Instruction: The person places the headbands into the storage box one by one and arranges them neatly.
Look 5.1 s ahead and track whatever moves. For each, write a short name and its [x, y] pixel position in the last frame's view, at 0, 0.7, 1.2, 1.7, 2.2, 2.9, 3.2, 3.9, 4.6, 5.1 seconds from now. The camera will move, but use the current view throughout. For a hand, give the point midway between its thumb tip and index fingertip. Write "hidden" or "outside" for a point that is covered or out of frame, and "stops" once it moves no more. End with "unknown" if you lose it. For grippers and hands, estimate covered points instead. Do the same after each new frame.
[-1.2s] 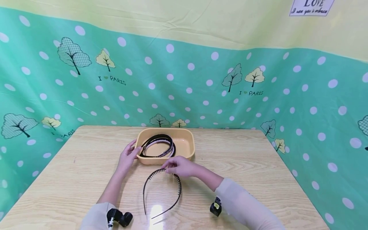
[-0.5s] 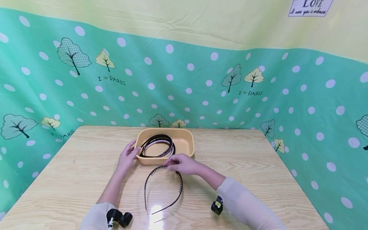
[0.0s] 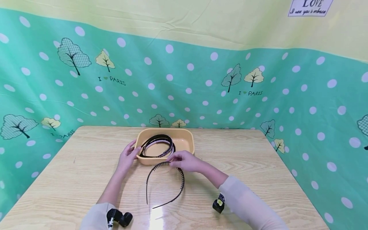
black toothed headband: [167, 164] [170, 155] [174, 147] [179, 139] [180, 134] [176, 130] [174, 130] [169, 131] stops
right hand: [166, 165] [171, 157] [175, 150] [180, 143] [182, 138] [179, 135] [176, 135] [171, 136] stops

